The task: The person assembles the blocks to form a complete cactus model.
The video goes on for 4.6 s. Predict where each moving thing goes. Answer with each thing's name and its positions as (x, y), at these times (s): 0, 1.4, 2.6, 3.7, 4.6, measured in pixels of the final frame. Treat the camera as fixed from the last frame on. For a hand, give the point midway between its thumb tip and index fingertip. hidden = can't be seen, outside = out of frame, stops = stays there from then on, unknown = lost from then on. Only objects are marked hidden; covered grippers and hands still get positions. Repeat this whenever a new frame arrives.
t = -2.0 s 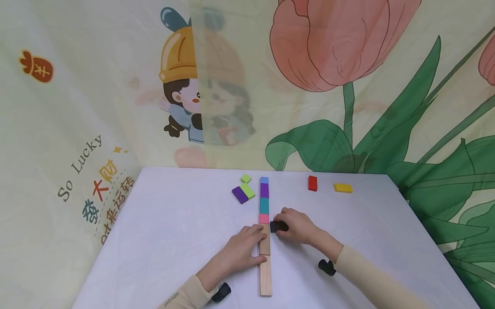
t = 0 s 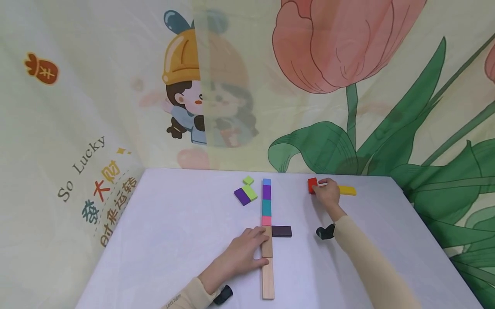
red block: (312, 185) (289, 215) stops
yellow block: (347, 191) (347, 191) (347, 191) (341, 185) (288, 199)
right hand: (316, 186) (289, 213) (295, 205) (344, 183) (287, 194)

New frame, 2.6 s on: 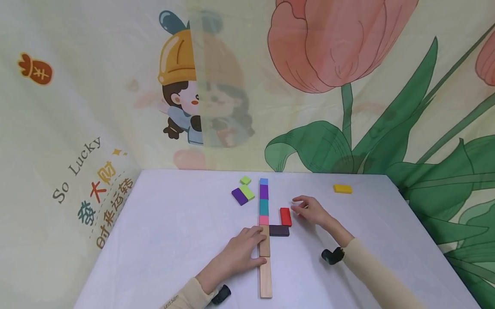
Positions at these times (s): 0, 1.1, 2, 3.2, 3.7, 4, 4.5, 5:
yellow block: (343, 189) (337, 184) (285, 198) stops
right hand: (292, 205) (341, 181) (284, 193) (282, 197) (282, 197) (282, 197) (286, 199) (285, 217)

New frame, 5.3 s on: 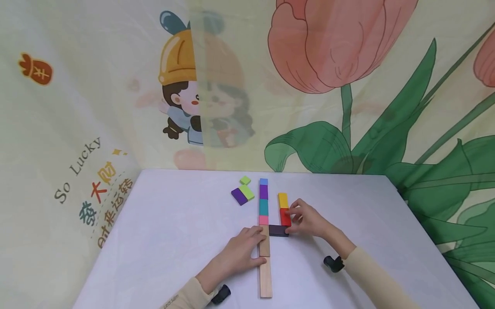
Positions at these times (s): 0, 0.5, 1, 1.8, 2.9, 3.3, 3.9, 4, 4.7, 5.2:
purple block: (239, 197) (239, 197) (239, 197) (239, 197) (239, 197) (240, 197) (238, 200) (237, 203) (248, 216) (250, 217)
left hand: (266, 250) (266, 250) (265, 250) (265, 250) (257, 232) (237, 200) (238, 202) (237, 205) (244, 218) (247, 218)
right hand: (284, 223) (283, 225) (284, 207) (281, 208) (282, 211) (282, 212) unknown

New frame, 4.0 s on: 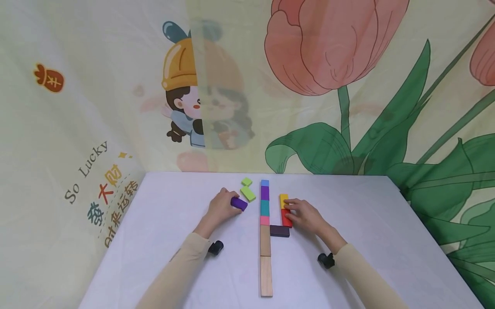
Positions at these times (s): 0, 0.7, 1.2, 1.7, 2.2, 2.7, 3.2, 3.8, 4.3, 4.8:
purple block: (239, 203) (249, 217) stops
long lime green block: (248, 194) (248, 194) (248, 194) (248, 194) (249, 194) (246, 199) (246, 202) stops
left hand: (238, 205) (245, 218) (248, 219) (246, 205) (246, 193) (244, 194) (244, 198) (244, 200) (243, 191) (246, 182)

